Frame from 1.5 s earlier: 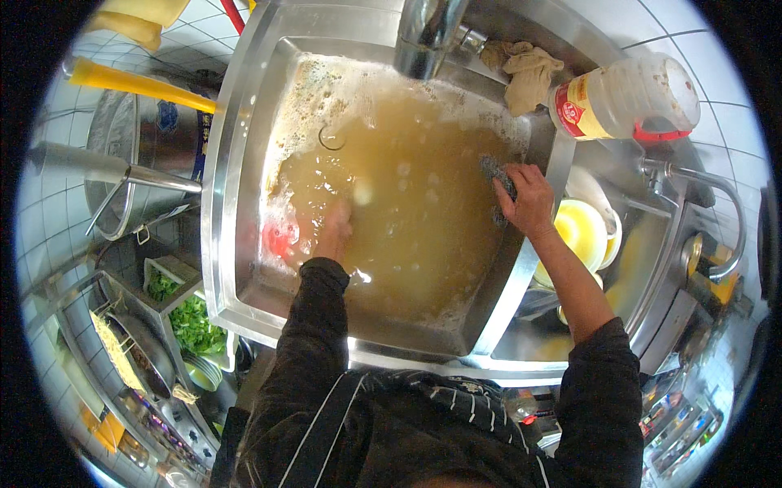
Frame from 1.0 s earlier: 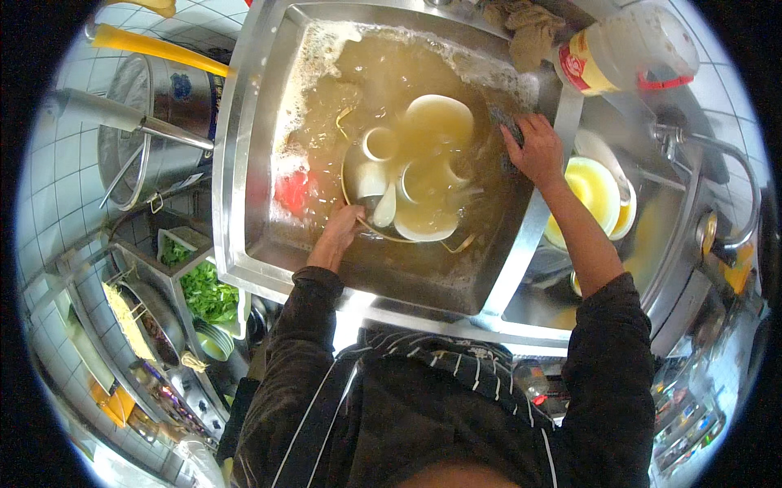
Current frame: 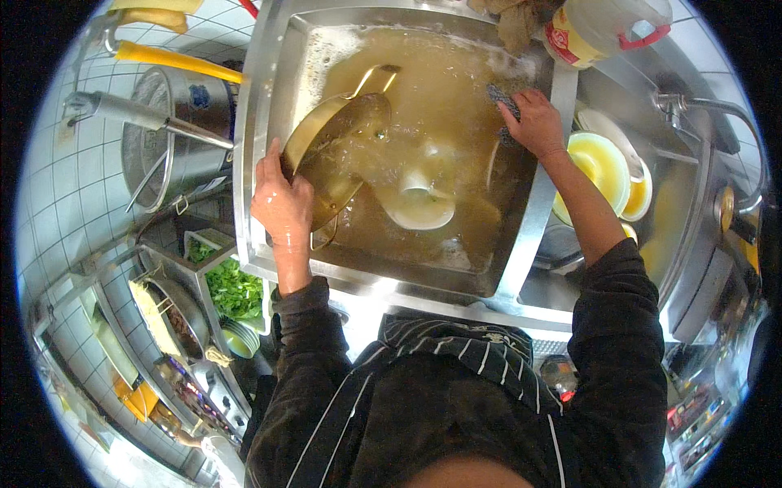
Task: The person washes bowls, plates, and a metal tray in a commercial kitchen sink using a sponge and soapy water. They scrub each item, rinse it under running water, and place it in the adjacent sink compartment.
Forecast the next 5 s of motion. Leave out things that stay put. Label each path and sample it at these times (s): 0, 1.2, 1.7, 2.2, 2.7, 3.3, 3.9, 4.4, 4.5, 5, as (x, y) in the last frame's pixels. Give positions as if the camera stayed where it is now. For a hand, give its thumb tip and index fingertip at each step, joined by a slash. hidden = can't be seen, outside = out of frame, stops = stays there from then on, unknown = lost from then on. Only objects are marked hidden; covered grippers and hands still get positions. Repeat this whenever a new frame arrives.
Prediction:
gold two-handled pot: (335, 159) (411, 212) (417, 217) (410, 215) (408, 217) (410, 213) (412, 213) (414, 215) (411, 214) (403, 206)
steel wool scourer: (503, 106) (405, 203) (422, 192) (422, 219) (428, 177) (367, 187) (376, 243) (398, 170) (364, 203) (385, 250)
left hand: (292, 178)/(278, 142) (382, 249)/(366, 224) (387, 251)/(365, 225) (378, 253)/(357, 224) (381, 259)/(358, 232) (381, 260)/(357, 231) (383, 257)/(358, 226) (384, 257)/(362, 227) (382, 257)/(362, 230) (369, 235)/(357, 220)
right hand: (502, 106)/(514, 98) (410, 221)/(407, 203) (418, 212)/(419, 196) (421, 236)/(418, 223) (420, 177)/(432, 168) (373, 182)/(376, 170) (381, 242)/(373, 234) (403, 180)/(403, 168) (377, 207)/(371, 197) (389, 270)/(385, 247)

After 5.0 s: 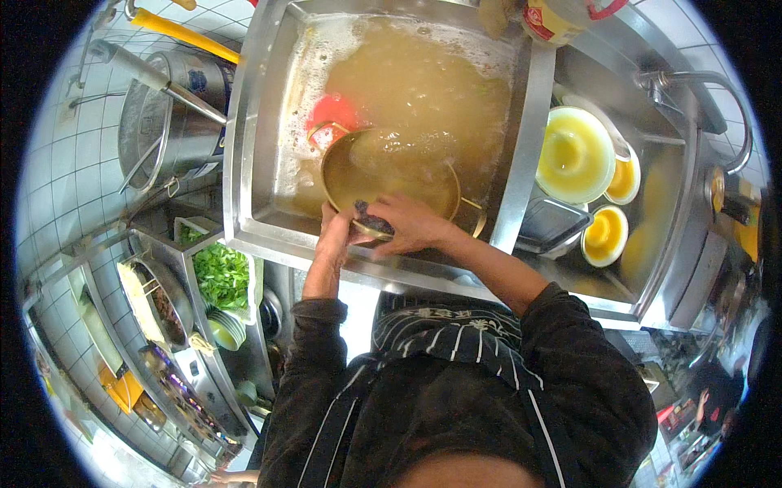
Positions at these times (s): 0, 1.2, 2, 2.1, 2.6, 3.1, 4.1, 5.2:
gold two-handled pot: (391, 181) (360, 175) (355, 209) (364, 214) (347, 232) (354, 212) (372, 194) (358, 176)
steel wool scourer: (371, 221) (452, 180) (342, 193) (311, 220) (343, 213) (390, 186) (335, 162) (350, 200)
left hand: (356, 207)/(345, 195) (332, 199)/(336, 186) (301, 234)/(316, 216) (302, 241)/(315, 226) (300, 230)/(311, 219) (390, 230)/(370, 209) (355, 221)/(353, 195) (352, 210)/(352, 197)
right hand: (375, 241)/(372, 219) (461, 154)/(458, 170) (351, 204)/(351, 188) (327, 224)/(324, 206) (351, 220)/(352, 207) (397, 170)/(395, 175) (338, 160)/(339, 151) (352, 216)/(355, 193)

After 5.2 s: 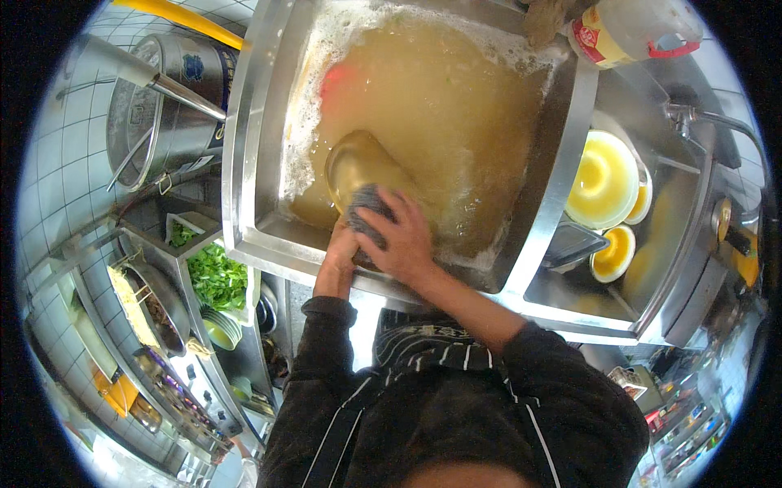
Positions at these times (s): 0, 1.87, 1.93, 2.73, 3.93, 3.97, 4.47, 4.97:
gold two-handled pot: (370, 181) (648, 247) (641, 244) (611, 251) stops
steel wool scourer: (368, 213) hidden hidden (526, 109) stops
left hand: (366, 222)/(365, 206) (620, 285)/(631, 282) (617, 278)/(622, 276) (514, 117)/(520, 85) (377, 132)/(378, 128) (380, 133)/(381, 129) (391, 147)/(392, 142) (459, 170)/(462, 162)
right hand: (369, 232)/(373, 207) (446, 251)/(450, 222) (450, 259)/(451, 227) (518, 139)/(523, 111) (529, 125)/(530, 100) stops

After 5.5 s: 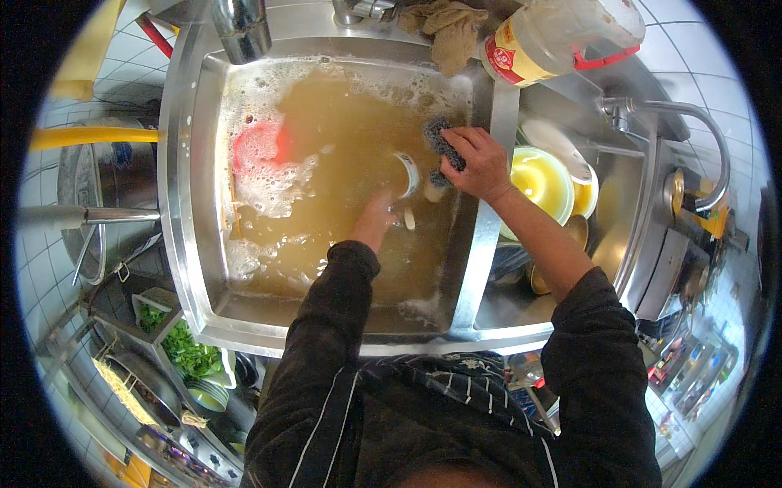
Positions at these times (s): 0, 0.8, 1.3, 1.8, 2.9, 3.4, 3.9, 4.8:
steel wool scourer: (442, 146) (244, 31) (257, 34) stops
beige dishcloth: (451, 30) (451, 30) (451, 30) (409, 26) hidden hidden (397, 227) (408, 234)
small white bowl: (402, 176) (345, 239) (340, 254) (340, 261) (346, 245) (353, 252) (366, 256) (373, 243)
left hand: (398, 200)/(401, 186) (335, 250)/(312, 227) (330, 260)/(323, 247) (333, 265)/(326, 251) (349, 239)/(343, 238) (355, 236)/(360, 237) (342, 236)/(363, 234) (348, 249)/(356, 237)
right hand: (448, 157)/(448, 133) (269, 50)/(248, 33) (287, 77)/(266, 47) (402, 47)/(405, 32) (351, 279)/(352, 260) (354, 279)/(352, 267) (383, 226)/(378, 230) (395, 223)/(378, 232)

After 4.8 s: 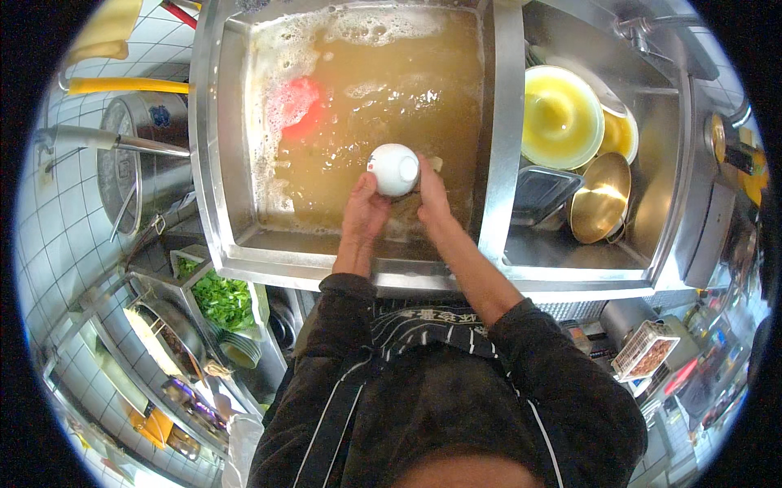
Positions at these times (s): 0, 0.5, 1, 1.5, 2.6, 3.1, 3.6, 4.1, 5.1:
beige dishcloth: (434, 166) (421, 188) (445, 138) (454, 118) (451, 109) stops
small white bowl: (393, 170) (553, 151) (538, 117) stops
rectangular steel tray: hidden hidden hidden hidden hidden (400, 177) (400, 187) (334, 181) (307, 159)
shallow white dish: hidden hidden hidden hidden hidden (434, 150) (448, 134) hidden hidden
shallow white dish: hidden hidden hidden hidden hidden (426, 208) (430, 198) (394, 174) hidden
left hand: (366, 175)/(377, 164) (535, 184)/(532, 175) (356, 122)/(340, 112) (332, 205)/(321, 203) (365, 188)/(353, 178) (414, 180)/(407, 148) (389, 181)/(390, 166) (298, 195)/(280, 171) (300, 177)/(302, 155)
right hand: (418, 153)/(403, 166) (413, 182)/(428, 183) (462, 153)/(443, 131) (477, 133)/(452, 107) (469, 123)/(450, 97) (470, 116)/(452, 94) (465, 115)/(450, 92) stops

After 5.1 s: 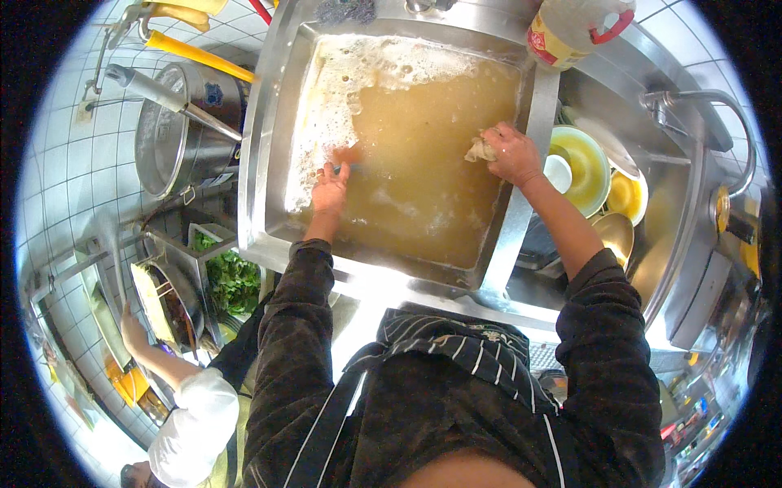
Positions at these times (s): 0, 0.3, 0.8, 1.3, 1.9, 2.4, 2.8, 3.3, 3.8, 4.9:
beige dishcloth: (480, 150) (479, 149) (480, 149) (480, 147) (479, 148) (479, 148) (470, 171) (372, 218) (395, 207) (382, 204)
rectangular steel tray: (346, 171) (356, 174) hidden hidden hidden (365, 186) (353, 193) (399, 200) (396, 194) (382, 181)
left hand: (336, 186)/(343, 166) (343, 190)/(349, 175) (347, 185)/(350, 169) (353, 178)/(351, 163) (357, 181)/(353, 159) (317, 186)/(318, 170) (325, 231)/(314, 221) (370, 223)/(365, 203) (364, 209)/(366, 206) (374, 223)/(369, 200)
right hand: (492, 160)/(486, 138) (493, 161)/(486, 137) (495, 155)/(487, 137) (496, 157)/(487, 136) (489, 163)/(485, 136) (492, 158)/(483, 131) (461, 181)/(464, 163) (385, 231)/(383, 219) (387, 240)/(391, 220) (378, 228)/(377, 211)

